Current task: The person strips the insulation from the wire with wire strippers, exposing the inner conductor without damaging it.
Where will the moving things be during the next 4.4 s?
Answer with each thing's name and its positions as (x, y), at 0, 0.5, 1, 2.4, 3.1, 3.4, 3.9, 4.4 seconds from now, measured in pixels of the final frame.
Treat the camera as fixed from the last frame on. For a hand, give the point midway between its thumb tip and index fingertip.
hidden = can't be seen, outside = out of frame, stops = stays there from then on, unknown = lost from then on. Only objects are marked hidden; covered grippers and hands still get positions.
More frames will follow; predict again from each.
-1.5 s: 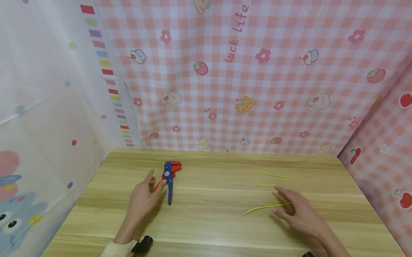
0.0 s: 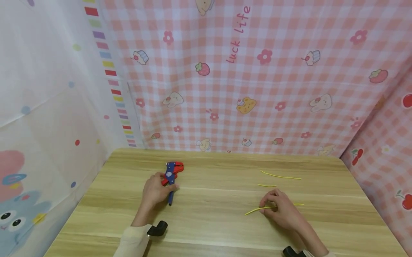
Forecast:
red and blue wire stripper: (169, 176) (170, 177) (171, 177) (172, 181) (174, 184) (176, 184) (183, 186) (188, 185)
long yellow wire: (274, 206) (274, 209) (274, 208) (269, 202) (267, 197) (267, 196) (266, 193) (262, 187)
left hand: (171, 178) (172, 178) (173, 180) (181, 182) (184, 181) (186, 182) (192, 183) (197, 184)
right hand: (257, 206) (257, 206) (257, 204) (257, 198) (254, 194) (254, 192) (252, 189) (249, 183)

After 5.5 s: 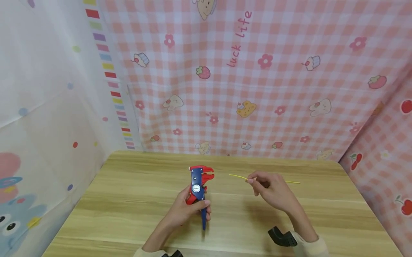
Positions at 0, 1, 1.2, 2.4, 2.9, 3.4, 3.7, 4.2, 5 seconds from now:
red and blue wire stripper: (197, 190) (205, 195) (204, 195) (207, 197) (206, 198) (205, 199) (202, 196) (206, 198) (202, 195)
long yellow wire: (258, 183) (255, 185) (254, 186) (251, 189) stops
left hand: (207, 188) (217, 202) (216, 201) (217, 203) (218, 205) (217, 209) (216, 205) (219, 205) (214, 203)
right hand: (245, 180) (241, 182) (240, 182) (237, 185) stops

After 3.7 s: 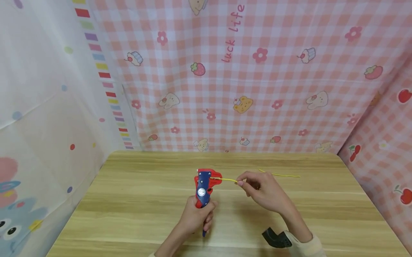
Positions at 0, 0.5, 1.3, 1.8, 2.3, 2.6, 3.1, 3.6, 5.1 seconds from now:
red and blue wire stripper: (202, 193) (206, 195) (201, 192) (201, 192) (199, 191) (198, 190) (195, 188) stops
long yellow wire: (248, 184) (249, 184) (250, 185) (254, 189) (259, 191) (264, 193) (270, 195) (278, 200) (282, 203)
left hand: (216, 201) (219, 201) (214, 199) (213, 199) (211, 197) (210, 196) (207, 194) stops
right hand: (235, 181) (235, 181) (236, 182) (240, 186) (245, 188) (249, 189) (255, 191) (260, 195) (262, 183)

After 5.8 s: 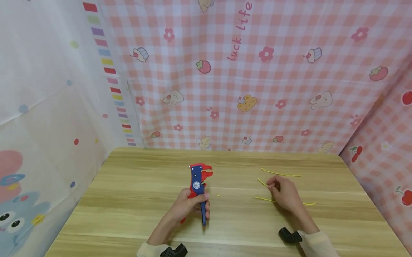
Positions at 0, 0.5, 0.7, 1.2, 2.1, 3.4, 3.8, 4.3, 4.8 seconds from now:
red and blue wire stripper: (197, 186) (197, 187) (198, 188) (199, 188) (203, 191) (207, 193) (208, 194) (210, 195) (212, 196)
short yellow wire: (265, 184) (265, 187) (265, 187) (258, 185) (252, 183) (246, 178) (246, 180) (245, 181) (241, 181)
left hand: (208, 192) (209, 193) (209, 193) (211, 193) (215, 197) (218, 200) (219, 200) (222, 202) (224, 204)
right hand: (265, 182) (264, 185) (264, 186) (255, 183) (250, 181) (243, 179) (244, 182) stops

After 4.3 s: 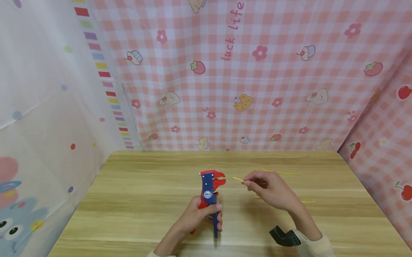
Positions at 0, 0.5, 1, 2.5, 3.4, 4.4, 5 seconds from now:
short yellow wire: (243, 181) (239, 181) (235, 182) (234, 185) (235, 185) (237, 182) (246, 181)
left hand: (220, 202) (223, 204) (224, 206) (223, 211) (225, 210) (222, 202) (216, 198)

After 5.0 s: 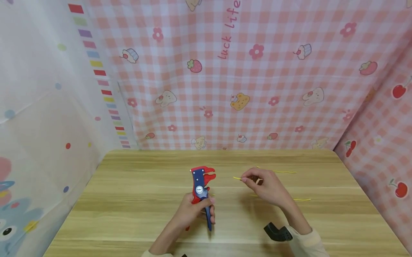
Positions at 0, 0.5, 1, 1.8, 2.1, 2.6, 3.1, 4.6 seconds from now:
red and blue wire stripper: (200, 191) (195, 189) (193, 189) (190, 188) stops
short yellow wire: (243, 179) (247, 179) (255, 181) (267, 189) (268, 192) stops
left hand: (213, 196) (208, 193) (206, 193) (203, 193) (203, 194) (203, 194) stops
right hand: (239, 178) (243, 178) (252, 179) (261, 187) (263, 190) (264, 191) (265, 190) (265, 168)

